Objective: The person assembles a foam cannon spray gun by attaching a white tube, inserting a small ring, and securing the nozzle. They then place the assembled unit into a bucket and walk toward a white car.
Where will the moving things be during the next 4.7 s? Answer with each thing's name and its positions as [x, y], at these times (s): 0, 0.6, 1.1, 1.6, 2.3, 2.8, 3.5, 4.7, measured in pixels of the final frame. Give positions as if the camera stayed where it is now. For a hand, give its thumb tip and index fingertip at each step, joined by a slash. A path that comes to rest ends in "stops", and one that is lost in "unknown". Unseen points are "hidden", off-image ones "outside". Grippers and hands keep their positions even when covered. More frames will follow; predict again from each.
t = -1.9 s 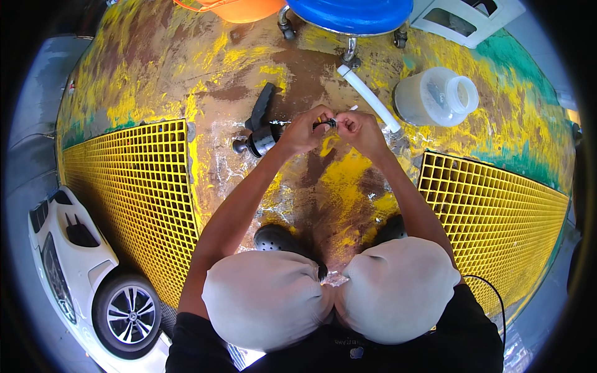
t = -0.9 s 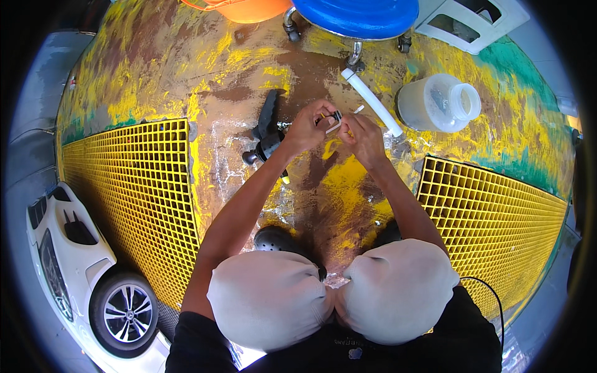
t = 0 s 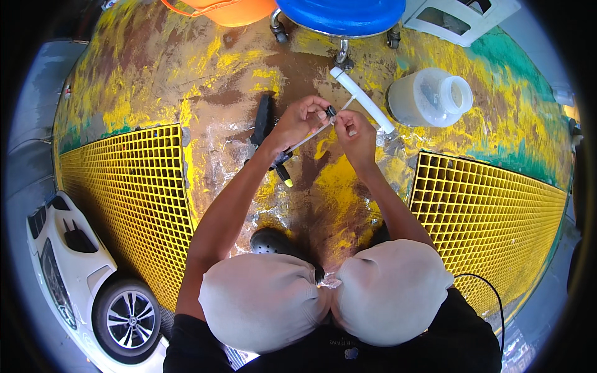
black pump sprayer head: [265, 142] [265, 140] [263, 139] [263, 138] [263, 139] [272, 147] [284, 141] [258, 128]
left hand: [327, 112]/[330, 108] [326, 109]/[332, 107] [324, 111]/[329, 106] [330, 111]/[329, 102] [328, 113]/[322, 101] [230, 166]/[216, 168] [248, 156]/[261, 156] [216, 149]/[240, 124]
right hand: [337, 121]/[339, 115] [375, 138]/[377, 131] [371, 142]/[378, 130] [366, 144]/[381, 125] [359, 143]/[365, 128] [365, 106]/[362, 95] [290, 159]/[288, 136] [270, 170]/[251, 129]

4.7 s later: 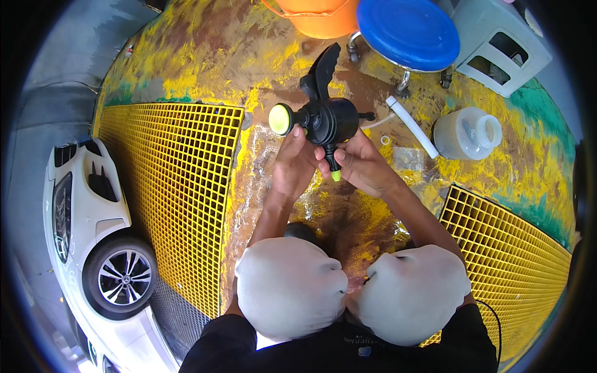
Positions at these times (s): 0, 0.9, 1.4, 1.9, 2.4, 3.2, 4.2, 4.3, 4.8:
black pump sprayer head: [330, 121] [288, 130] [237, 132] [228, 130] [215, 148] [215, 155] [231, 144] [237, 142] [257, 143]
white plastic pump tube: [412, 126] [412, 126] [407, 120] [430, 157] [433, 192] [435, 201] [412, 193] [389, 227] [389, 227]
left hand: [295, 126]/[317, 114] [255, 145]/[283, 125] [218, 144]/[238, 118] [215, 139]/[233, 117] [213, 134]/[234, 114] [213, 140]/[241, 118] [216, 157]/[243, 116] [225, 153]/[247, 115] [238, 148]/[262, 122]
right hand: [337, 153]/[326, 120] [307, 173]/[317, 110] [413, 137]/[413, 117] [432, 180]/[430, 161] [429, 219]/[435, 190] [420, 220]/[423, 193] [398, 200]/[399, 188] [408, 187]/[410, 177] [406, 162]/[404, 154]

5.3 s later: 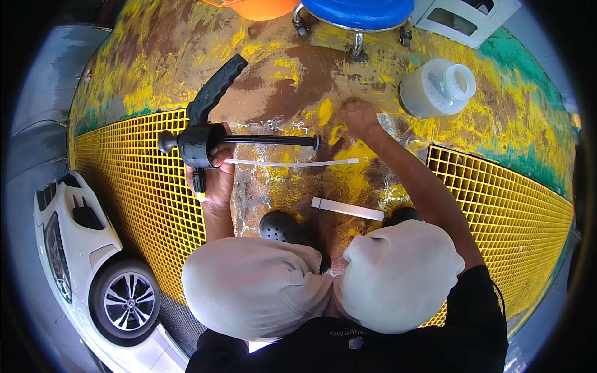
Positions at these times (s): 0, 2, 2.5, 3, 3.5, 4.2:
black pump sprayer head: [201, 145] [207, 139] [220, 138] [227, 134] stops
small white ring: hidden [335, 115] [336, 105] [339, 98] [333, 107] [321, 119]
left hand: [184, 158]/[206, 123] [190, 158]/[204, 116] [202, 161]/[223, 110] [209, 155]/[231, 104] [210, 148]/[231, 108] [204, 151]/[222, 113]
right hand: [352, 118]/[349, 118] [326, 125]/[325, 100] [330, 114]/[330, 93] [336, 109]/[345, 98] [326, 122]/[338, 110] [315, 138]/[323, 121]

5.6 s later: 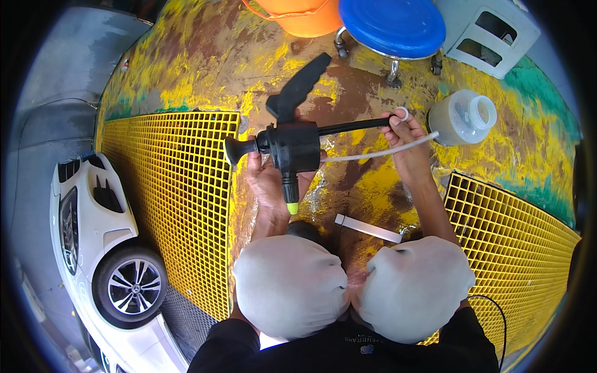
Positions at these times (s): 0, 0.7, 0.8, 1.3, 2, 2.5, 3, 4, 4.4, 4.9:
black pump sprayer head: [296, 146] [261, 151] [261, 151] [257, 151] [258, 151] [250, 153] [243, 159] [244, 161] [247, 162] [265, 157]
white plastic pump tube: [368, 228] [368, 228] [368, 228] [368, 228] [368, 228] [363, 227] [372, 197] [404, 165] [403, 164] [368, 165]
small white ring: [401, 114] [391, 122] [393, 122] [402, 123] [388, 131] [381, 135] stops
left hand: [246, 146]/[288, 113] [236, 154]/[264, 122] [232, 154]/[262, 122] [247, 146]/[262, 124] [244, 147]/[262, 124] [242, 146]/[257, 125] [235, 145]/[247, 130] [224, 146]/[253, 133] [224, 145]/[257, 132] [242, 142]/[275, 128]
right hand: [395, 120]/[395, 112] [373, 135]/[378, 120] [373, 137]/[380, 121] [395, 129]/[390, 127] [383, 139]/[384, 135] [371, 237]/[373, 217] [382, 207]/[383, 197] [417, 179]/[416, 160] [415, 178]/[412, 158] [381, 178]/[377, 159]

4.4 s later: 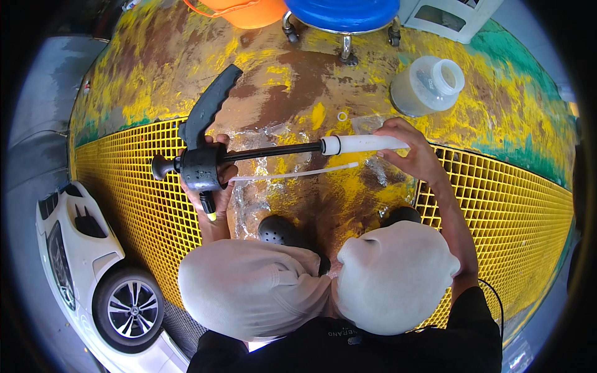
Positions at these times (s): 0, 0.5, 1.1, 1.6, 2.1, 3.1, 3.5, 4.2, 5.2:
black pump sprayer head: [202, 167] [219, 159] [215, 158] [222, 157] [197, 162] [214, 152] [214, 152] [194, 153] [192, 153]
white plastic pump tube: [365, 144] [324, 150] [314, 149] [297, 149] [313, 149] [290, 150] [299, 147] [328, 110] [312, 101]
left hand: [178, 154]/[206, 135] [193, 148]/[224, 128] [183, 160]/[217, 122] [185, 158]/[212, 129] [176, 152]/[199, 126] [186, 149]/[213, 124] [182, 150]/[212, 124] [180, 145]/[204, 121] [164, 156]/[190, 119]
right hand: [383, 155]/[376, 135] [343, 161]/[336, 141] [340, 159]/[338, 147] [336, 163]/[334, 148] [346, 157]/[344, 143] [344, 158]/[340, 141] [346, 156]/[343, 138] [401, 105]/[395, 88] [399, 77]/[389, 67]

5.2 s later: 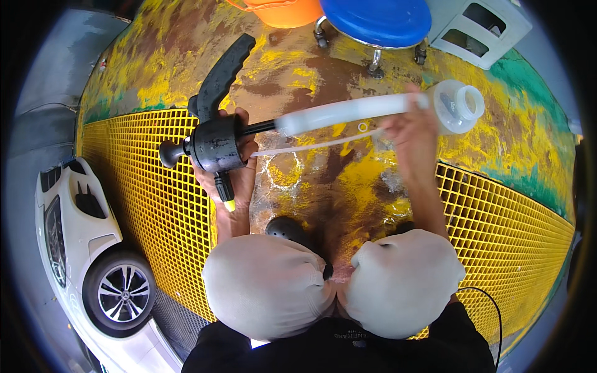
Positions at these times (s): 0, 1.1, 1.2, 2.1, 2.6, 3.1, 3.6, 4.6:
black pump sprayer head: [217, 144] [222, 143] [222, 143] [220, 143] [213, 148] [207, 148] [199, 150] [257, 145]
white plastic pump tube: [353, 110] [344, 110] [361, 105] [321, 116] [329, 119] [330, 121] [326, 123] [332, 140]
left hand: [187, 143]/[220, 109] [191, 145]/[221, 109] [195, 143]/[227, 108] [196, 145]/[221, 107] [192, 149]/[220, 114] [186, 155]/[210, 113] [197, 144]/[210, 118] [213, 155]/[241, 113]
right hand: [427, 98]/[418, 86] [425, 98]/[423, 96] [416, 100]/[415, 96] [405, 104]/[402, 97] [407, 124]/[409, 94] [413, 128]/[411, 98] [399, 146]/[407, 104] [361, 149]/[358, 133]

